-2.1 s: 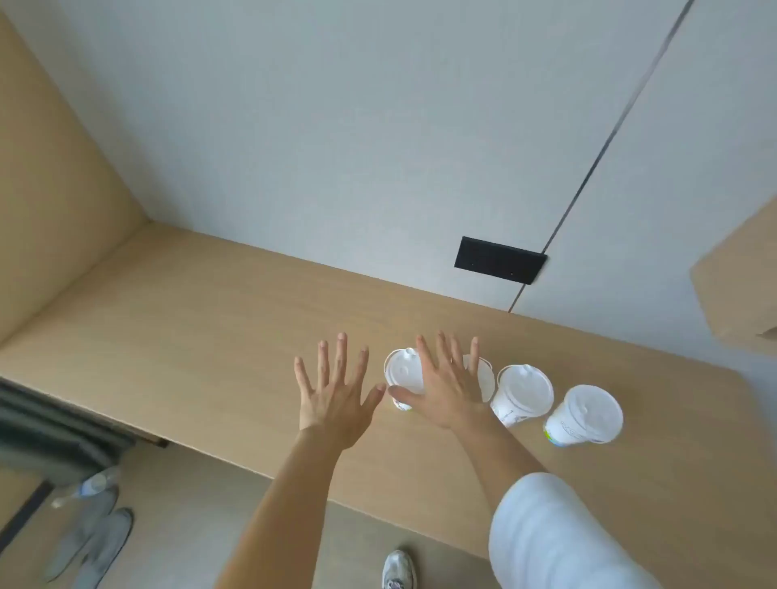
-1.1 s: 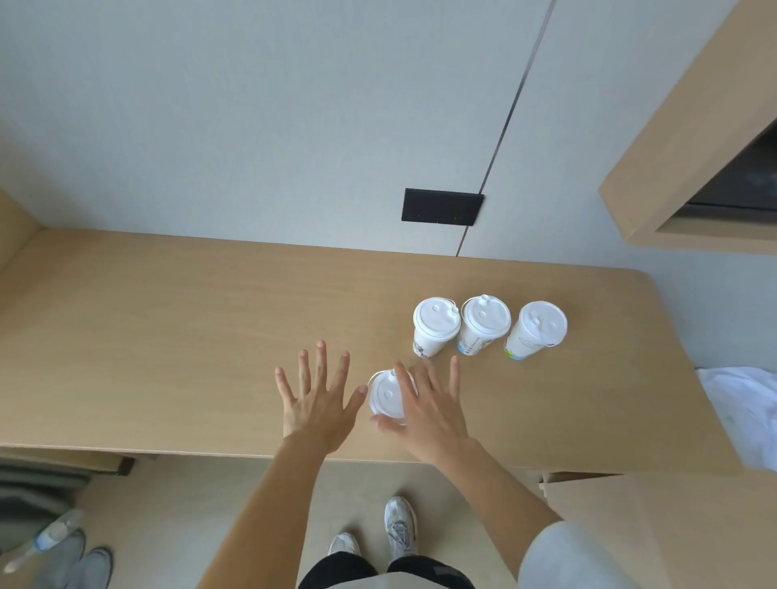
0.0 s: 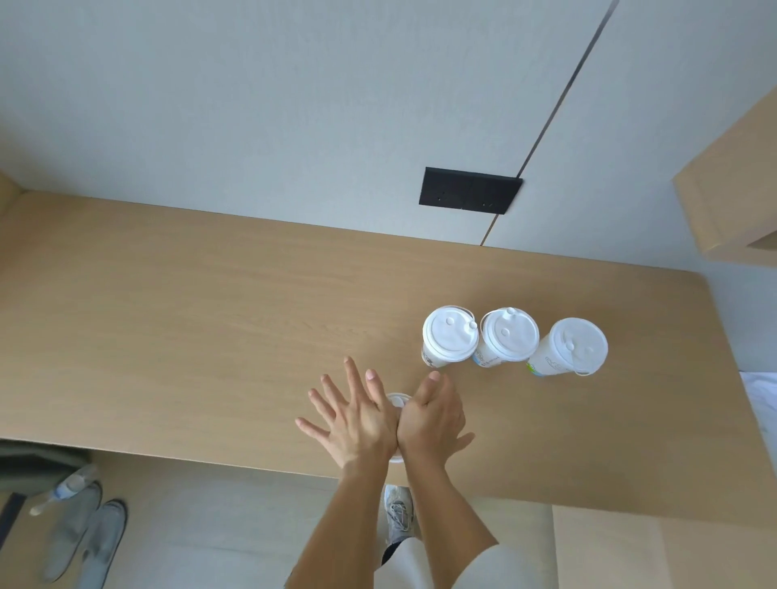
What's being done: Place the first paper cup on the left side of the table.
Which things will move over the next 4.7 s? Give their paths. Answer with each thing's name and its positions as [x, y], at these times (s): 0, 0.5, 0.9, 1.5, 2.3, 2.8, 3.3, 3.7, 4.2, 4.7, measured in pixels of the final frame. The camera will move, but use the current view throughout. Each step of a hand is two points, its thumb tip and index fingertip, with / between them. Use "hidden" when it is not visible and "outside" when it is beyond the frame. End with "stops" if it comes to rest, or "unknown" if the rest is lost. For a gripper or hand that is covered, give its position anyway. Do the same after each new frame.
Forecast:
white lidded paper cup: [397, 423] [383, 438] [383, 430] [373, 427] [373, 432] [372, 436] [390, 470] [384, 475] [374, 474] [384, 481]
left hand: [370, 375]/[345, 356] [392, 365]/[373, 332] [355, 379]/[336, 365] [351, 363]/[356, 337] [313, 478]/[331, 425] [315, 420]/[337, 428] [323, 450]/[338, 427] [306, 447]/[322, 419] [305, 459]/[314, 415] [325, 473]/[317, 428]
right hand: [440, 377]/[429, 382] [448, 405]/[449, 418] [408, 371]/[402, 386] [420, 380]/[420, 401] [324, 414]/[349, 386] [402, 382]/[399, 396] [441, 425]/[423, 396] [434, 438]/[422, 402] [426, 438]/[427, 382] [432, 441]/[431, 396]

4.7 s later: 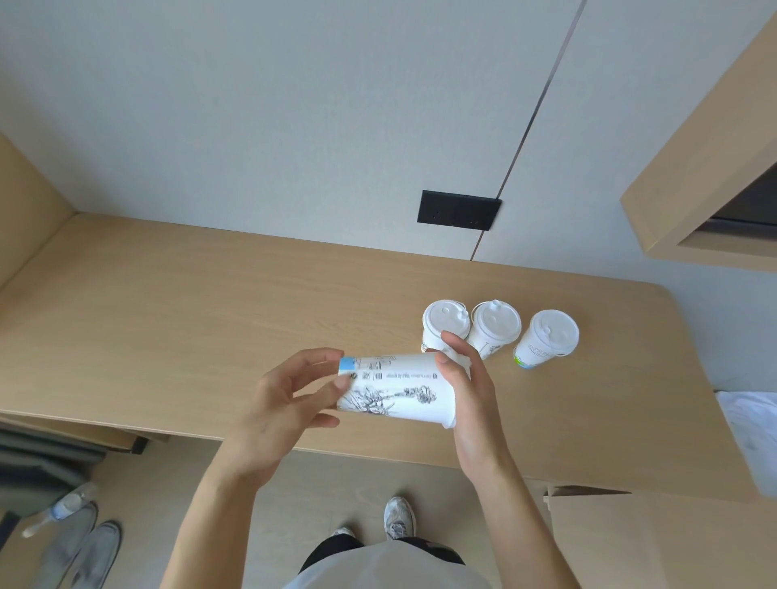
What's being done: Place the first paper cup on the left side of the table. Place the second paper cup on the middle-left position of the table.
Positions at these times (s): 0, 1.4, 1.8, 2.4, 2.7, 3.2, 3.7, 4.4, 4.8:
white lidded paper cup: [398, 387] [417, 377] [437, 362] [433, 358] [386, 316] [343, 310] [347, 315] [353, 318] [353, 318]
white lidded paper cup: [446, 324] [446, 324] [446, 324] [446, 324] [446, 324] [446, 324] [446, 324] [440, 326] [433, 384]
left hand: [354, 381]/[345, 359] [379, 378]/[364, 352] [461, 390]/[435, 323] [440, 380]/[389, 312] [432, 391]/[374, 323] [376, 367]/[338, 324] [370, 373]/[338, 337] [436, 368]/[417, 321] [423, 427]/[408, 371]
right hand: [434, 357]/[432, 335] [457, 355]/[447, 333] [455, 350]/[430, 344] [459, 334]/[463, 325] [379, 320]/[398, 272] [332, 322]/[335, 283] [325, 328]/[351, 279] [440, 346]/[444, 298] [435, 420]/[440, 362]

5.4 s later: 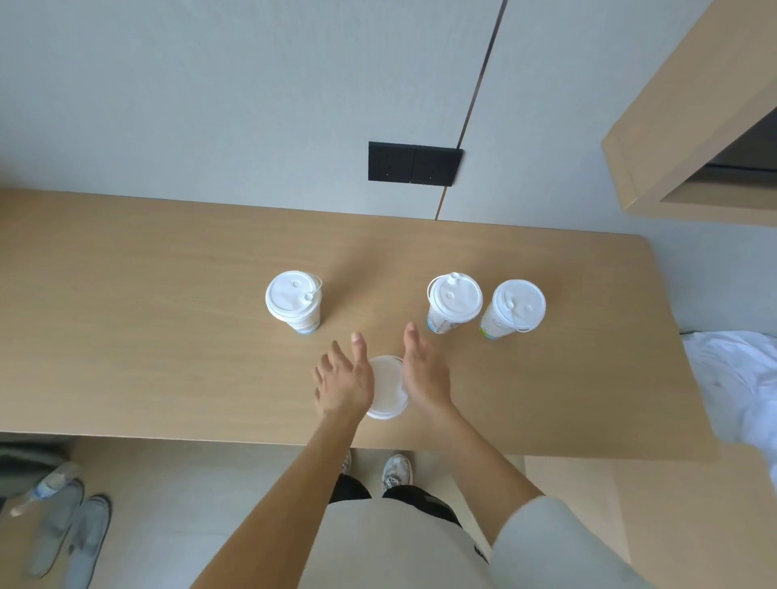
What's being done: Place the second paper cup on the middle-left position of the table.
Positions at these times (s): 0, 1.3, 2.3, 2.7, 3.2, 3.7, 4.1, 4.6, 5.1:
white lidded paper cup: [386, 387] [389, 384] [384, 379] [383, 381] [381, 386] [365, 387] [364, 386] [391, 359] [390, 348]
left hand: [359, 342]/[340, 340] [357, 339]/[341, 347] [367, 333]/[340, 322] [358, 341]/[338, 326] [383, 325]/[378, 306] [343, 423]/[354, 388] [345, 419]/[350, 385] [333, 335]/[356, 347] [329, 330]/[345, 328]
right hand: [413, 325]/[403, 340] [412, 322]/[404, 353] [396, 332]/[411, 326] [387, 330]/[401, 321] [420, 343]/[430, 352] [338, 390]/[351, 356] [345, 392]/[355, 365] [417, 326]/[411, 315] [424, 324]/[423, 300]

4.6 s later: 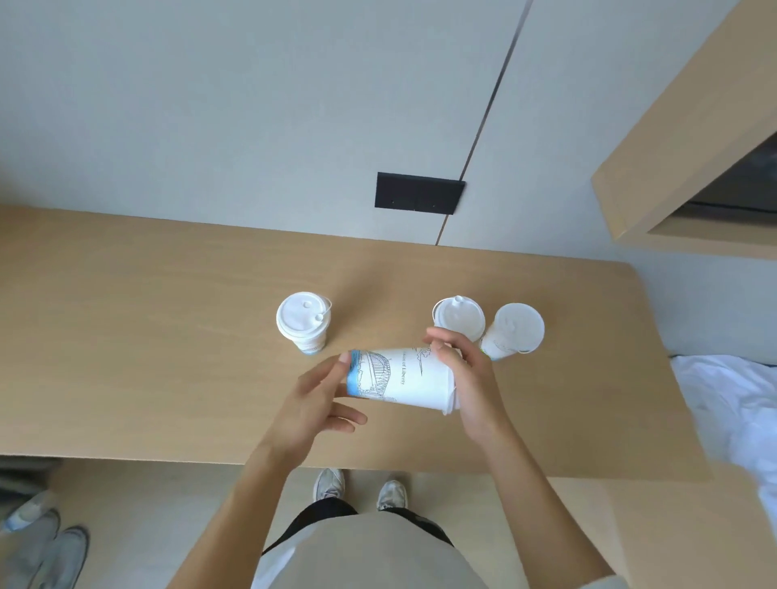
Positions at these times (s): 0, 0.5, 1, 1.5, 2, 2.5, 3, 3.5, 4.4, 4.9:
white lidded paper cup: [403, 378] [405, 367] [402, 361] [400, 359] [395, 364] [398, 366] [397, 365] [394, 359] [430, 360] [447, 361]
left hand: [349, 354]/[370, 366] [349, 348]/[362, 347] [350, 342]/[353, 333] [346, 350]/[348, 330] [343, 351]/[342, 339] [346, 361]/[345, 335] [347, 355]/[345, 334] [346, 352]/[341, 326] [476, 439]/[457, 345] [434, 411]/[406, 329]
right hand: [429, 347]/[422, 336] [440, 344]/[436, 321] [436, 339]/[434, 315] [434, 340]/[429, 315] [428, 343]/[425, 319] [429, 343]/[432, 317] [433, 343]/[432, 318] [433, 338]/[432, 312] unknown

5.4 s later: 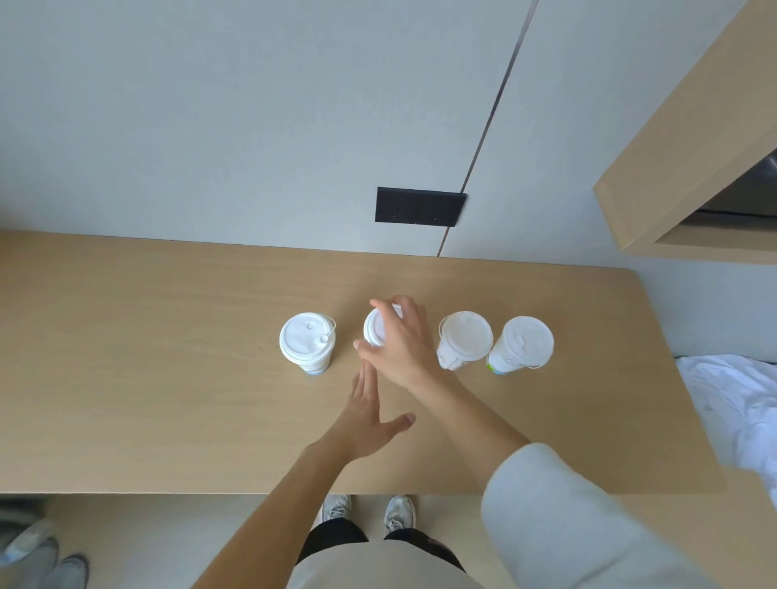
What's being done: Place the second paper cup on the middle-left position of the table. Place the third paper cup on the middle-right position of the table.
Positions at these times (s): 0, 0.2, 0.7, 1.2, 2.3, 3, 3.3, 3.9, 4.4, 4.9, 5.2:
white lidded paper cup: [382, 329] [371, 336] [368, 343] [375, 346] stops
white lidded paper cup: [464, 339] [464, 339] [464, 339] [464, 339] [463, 430] [458, 436] [457, 436] [461, 440] [466, 437] [467, 446] [480, 444]
left hand: [417, 413]/[375, 343] [403, 412]/[365, 351] [394, 416]/[366, 363] [446, 414]/[419, 368] [459, 484]/[422, 430] [416, 390]/[372, 402] [414, 388]/[379, 393] [451, 363]/[447, 402] [438, 388]/[398, 377] [482, 377]/[461, 365] [464, 387]/[434, 382]
right hand: [359, 341]/[373, 302] [347, 350]/[362, 313] [339, 361]/[367, 307] [435, 345]/[465, 295] [443, 459]/[461, 382] [478, 376]/[502, 379] [477, 378]/[496, 382] [515, 410]/[510, 430] [476, 375]/[472, 390] [512, 417]/[505, 431] [507, 380]/[487, 392]

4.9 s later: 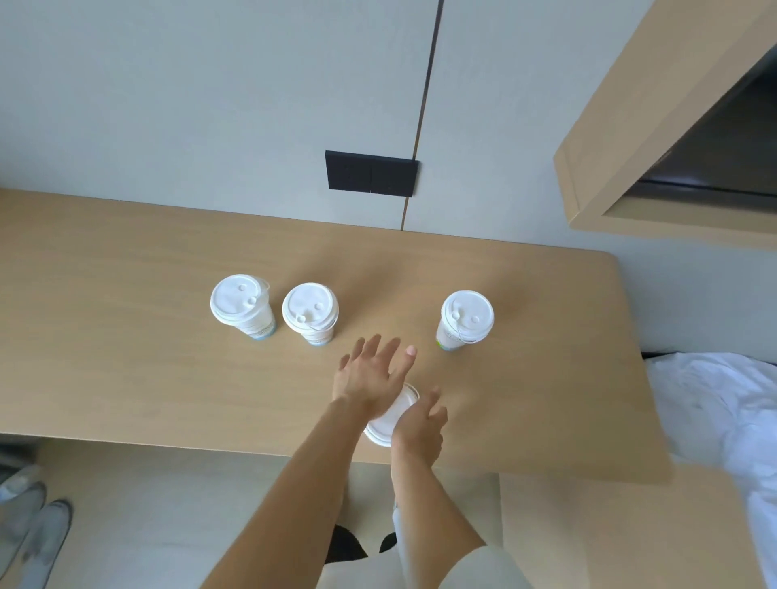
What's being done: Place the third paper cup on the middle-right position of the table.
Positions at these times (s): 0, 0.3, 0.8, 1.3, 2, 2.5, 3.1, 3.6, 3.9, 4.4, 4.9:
white lidded paper cup: [391, 417] [399, 414] [395, 413] [383, 408] [370, 410] [397, 409] [393, 415] [391, 403] [393, 398] [397, 397] [402, 394]
left hand: [408, 347]/[397, 336] [382, 355]/[366, 352] [387, 350]/[380, 338] [345, 398]/[344, 368] [366, 471]/[356, 414] [347, 383]/[355, 399] [345, 392]/[348, 389] [344, 383]/[346, 380] [342, 379]/[347, 372] [348, 378]/[354, 367] [348, 382]/[350, 361]
right hand: [441, 391]/[441, 406] [434, 352]/[421, 365] [431, 368]/[420, 373] [417, 365]/[434, 357] [354, 411]/[363, 384] [422, 365]/[417, 368] [425, 375]/[419, 372] [420, 372]/[424, 356] [423, 367]/[430, 347] [430, 365]/[432, 347] [443, 362]/[436, 348]

